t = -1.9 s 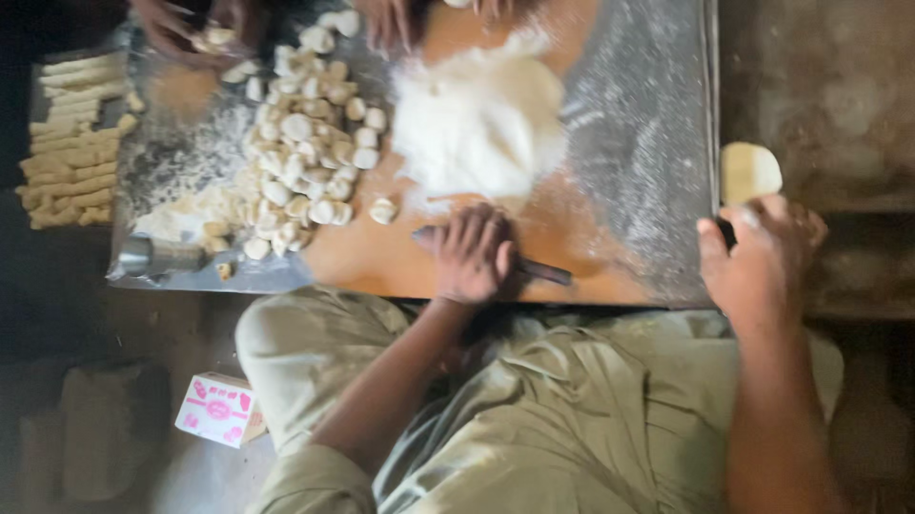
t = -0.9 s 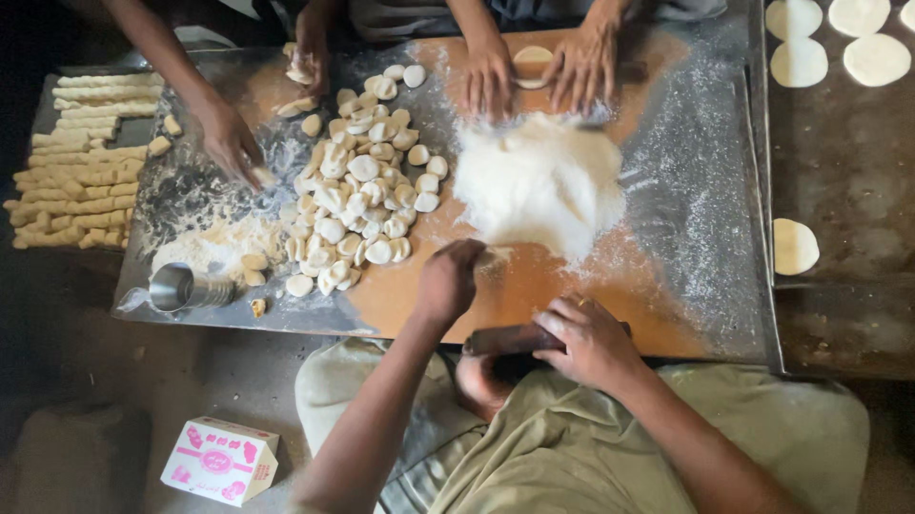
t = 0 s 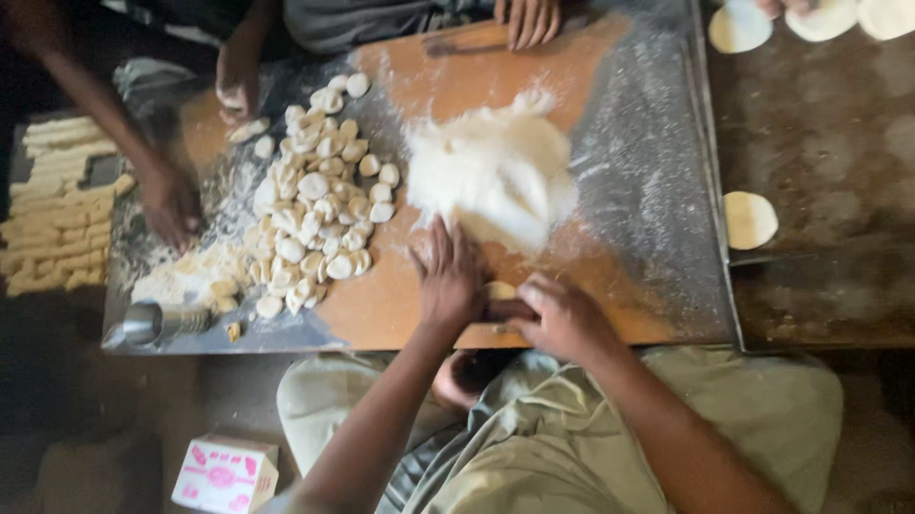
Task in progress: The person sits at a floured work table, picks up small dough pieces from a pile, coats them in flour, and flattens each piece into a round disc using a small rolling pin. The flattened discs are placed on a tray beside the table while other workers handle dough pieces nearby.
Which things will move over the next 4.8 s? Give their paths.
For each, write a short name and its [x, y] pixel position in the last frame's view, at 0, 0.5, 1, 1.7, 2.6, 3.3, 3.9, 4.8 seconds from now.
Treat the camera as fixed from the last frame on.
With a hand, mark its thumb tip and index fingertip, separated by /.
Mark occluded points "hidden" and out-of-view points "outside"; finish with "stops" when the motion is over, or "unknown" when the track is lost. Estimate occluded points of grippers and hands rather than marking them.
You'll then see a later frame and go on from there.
small dark wooden rolling pin: [512, 310] [523, 335] [501, 294] [531, 316] [531, 305] [524, 345] [523, 337] [521, 333]
round dough piece: [499, 293] [499, 293] [499, 293] [514, 290] hidden [816, 221] stops
round dough piece: hidden hidden hidden hidden [391, 235] [450, 266] [504, 295] [508, 303]
left hand: [480, 263]/[452, 222] [488, 294]/[492, 279] [462, 223]/[457, 209] [498, 288]/[492, 280] [407, 253]/[382, 223] [489, 279]/[495, 250] [510, 317]/[490, 267] [499, 297]/[498, 287]
right hand: [513, 323]/[520, 298] [532, 353]/[531, 318] [508, 305]/[523, 275] [552, 327]/[536, 293] [552, 319]/[542, 282] [548, 357]/[527, 327] [538, 353]/[535, 323] [546, 346]/[537, 318]

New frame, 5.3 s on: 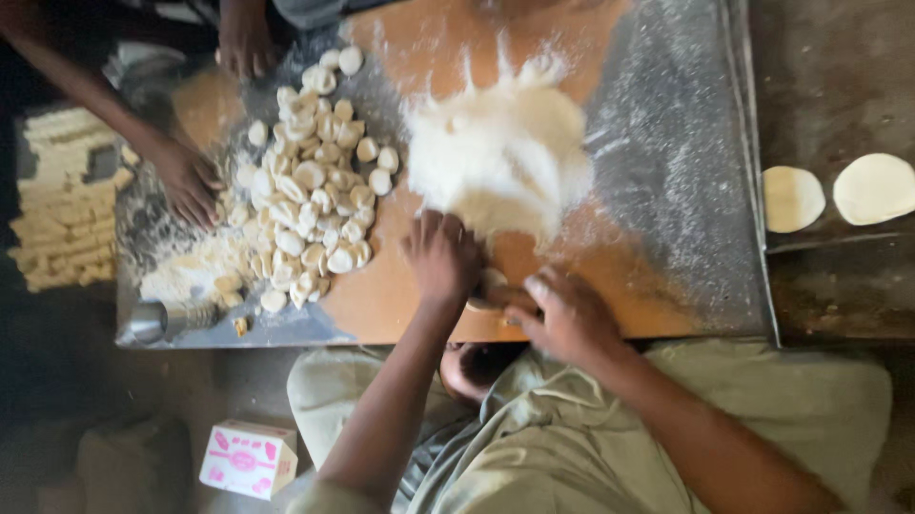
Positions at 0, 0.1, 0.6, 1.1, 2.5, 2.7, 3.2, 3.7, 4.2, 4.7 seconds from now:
small dark wooden rolling pin: [508, 296] [514, 286] [515, 333] [502, 344] [529, 340] [526, 338] [524, 277] [522, 324] [520, 285] [536, 324]
round dough piece: [488, 288] [488, 288] [494, 294] [870, 189] stops
round dough piece: hidden hidden hidden hidden hidden hidden [491, 281] [491, 281] [491, 281] [713, 177]
left hand: [469, 228]/[461, 226] [471, 214]/[464, 210] [484, 272]/[480, 270] outside [498, 290]/[494, 244] [512, 287]/[499, 244] [486, 211]/[461, 177] [478, 269]/[474, 263] [478, 226]/[476, 221] [662, 184]/[663, 177]
right hand: [513, 311]/[533, 281] [516, 299]/[533, 273] [532, 339]/[528, 322] [516, 332]/[522, 314] [552, 350]/[536, 317] [543, 357]/[545, 322] [526, 288]/[546, 260] [537, 345]/[539, 305] [524, 308]/[543, 278] [541, 334]/[531, 298]

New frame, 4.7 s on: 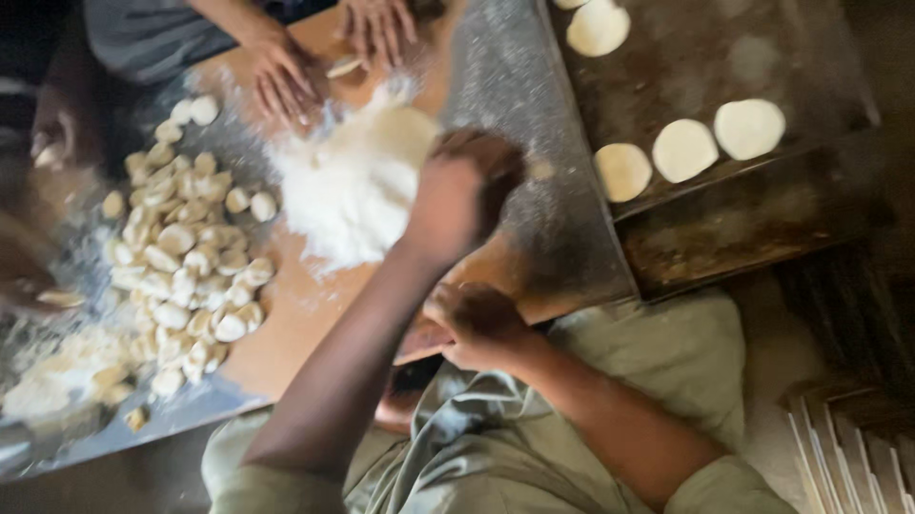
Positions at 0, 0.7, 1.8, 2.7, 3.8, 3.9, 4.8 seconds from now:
small dark wooden rolling pin: [440, 334] [441, 289] [449, 342] [433, 333] [423, 336] [438, 335] [448, 273]
round dough piece: [535, 168] [604, 105] stops
round dough piece: hidden hidden [392, 274] [417, 284] [425, 244] [504, 140] [659, 83]
left hand: [507, 181]/[506, 173] [340, 297]/[288, 278] [433, 310]/[403, 271] [405, 267]/[404, 264] [420, 229]/[421, 228] [484, 155]/[486, 148] [303, 336]/[265, 318]
right hand: [448, 342]/[429, 310] [465, 304]/[456, 272] [452, 362]/[434, 321] [452, 352]/[438, 320] [441, 337]/[429, 317] [447, 337]/[429, 315] [468, 297]/[462, 258]

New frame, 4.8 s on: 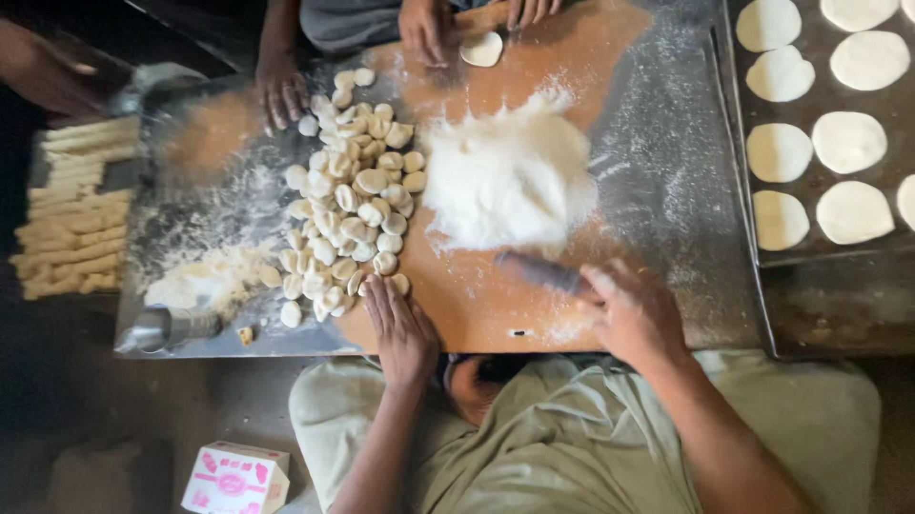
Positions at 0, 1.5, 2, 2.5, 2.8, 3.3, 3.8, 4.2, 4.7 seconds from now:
small dark wooden rolling pin: [572, 281] [535, 276] [535, 342] [523, 291] [525, 319] [546, 335] [521, 324] stops
round dough piece: [375, 290] [515, 289] [525, 294] [513, 293] [513, 293] [631, 270] outside stops
left hand: [414, 305]/[386, 279] [500, 202]/[479, 160] [505, 282]/[506, 273] [484, 215]/[485, 220] [483, 271]/[487, 261] [598, 313]/[598, 278] [556, 313]/[549, 292] [560, 313]/[553, 292] [568, 314]/[556, 296]
right hand: [586, 309]/[590, 270] [544, 285]/[561, 268] [554, 359]/[551, 325] [528, 304]/[550, 286] [536, 339]/[548, 311] [639, 253]/[637, 237] outside [815, 277]/[835, 280] [812, 271]/[837, 273]

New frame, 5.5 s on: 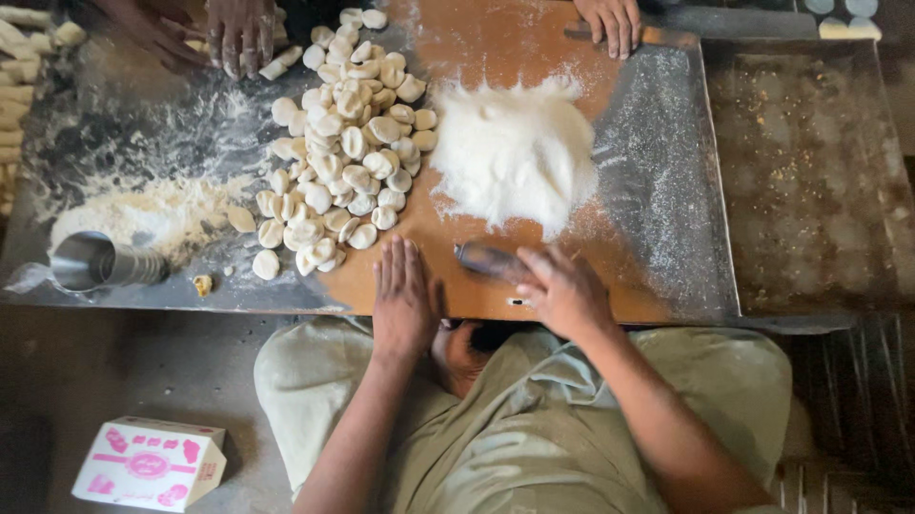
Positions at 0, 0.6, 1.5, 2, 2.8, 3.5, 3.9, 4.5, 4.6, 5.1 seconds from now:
small dark wooden rolling pin: [526, 271] [531, 313] [518, 272] [520, 310] [487, 292] [489, 310] [551, 290] [542, 276] [537, 274] [559, 231]
round dough piece: [469, 237] [526, 222] [612, 252] [612, 252] [612, 252] [514, 267] [732, 247] [738, 283] [759, 290] [759, 290]
left hand: [436, 278]/[405, 241] [489, 235]/[496, 222] [503, 219]/[481, 171] [506, 272]/[516, 244] [461, 227]/[453, 218] [469, 267]/[465, 249] [628, 305]/[630, 268] [512, 263]/[509, 225] [428, 237]/[409, 202] [444, 286]/[421, 247]
right hand: [524, 293]/[528, 254] [535, 332]/[536, 299] [542, 284]/[556, 263] [548, 321]/[554, 294] [514, 308]/[527, 284] [523, 323]/[524, 292] [688, 242]/[675, 224] [727, 275]/[742, 264] [690, 262]/[704, 256] [566, 251]/[573, 217]

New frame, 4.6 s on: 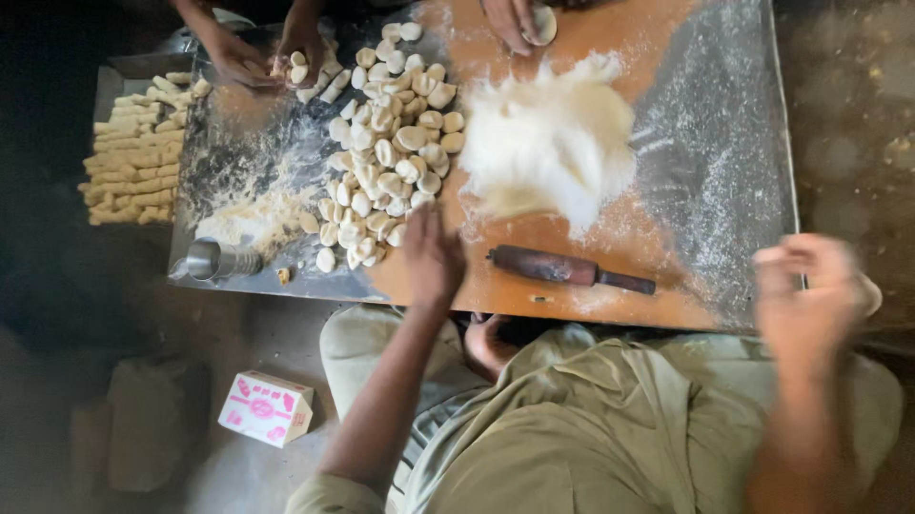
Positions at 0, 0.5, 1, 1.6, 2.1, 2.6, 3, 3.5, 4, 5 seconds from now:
small dark wooden rolling pin: [570, 270] [594, 224] [572, 306] [573, 312] [561, 277] [545, 303] [550, 272] [552, 309] [546, 316] [553, 326]
round dough piece: hidden [457, 252] [511, 209] [542, 267] [554, 256] [531, 264] [537, 260] [575, 252] outside outside
left hand: [460, 235]/[439, 203] [475, 281]/[453, 244] [514, 225]/[516, 199] [550, 303]/[539, 251] [531, 228]/[522, 198] [509, 244]/[510, 240] [516, 212]/[518, 186] [574, 235]/[566, 234] [804, 337]/[818, 286] [532, 255]/[545, 232]
right hand: [754, 257]/[776, 251] [597, 246]/[605, 210] [592, 313]/[584, 291] [574, 331]/[578, 295] [570, 296]/[589, 277] [569, 322]/[575, 289] [557, 283]/[579, 258] [583, 319]/[573, 292] [571, 311]/[567, 285] [583, 325]/[569, 298]

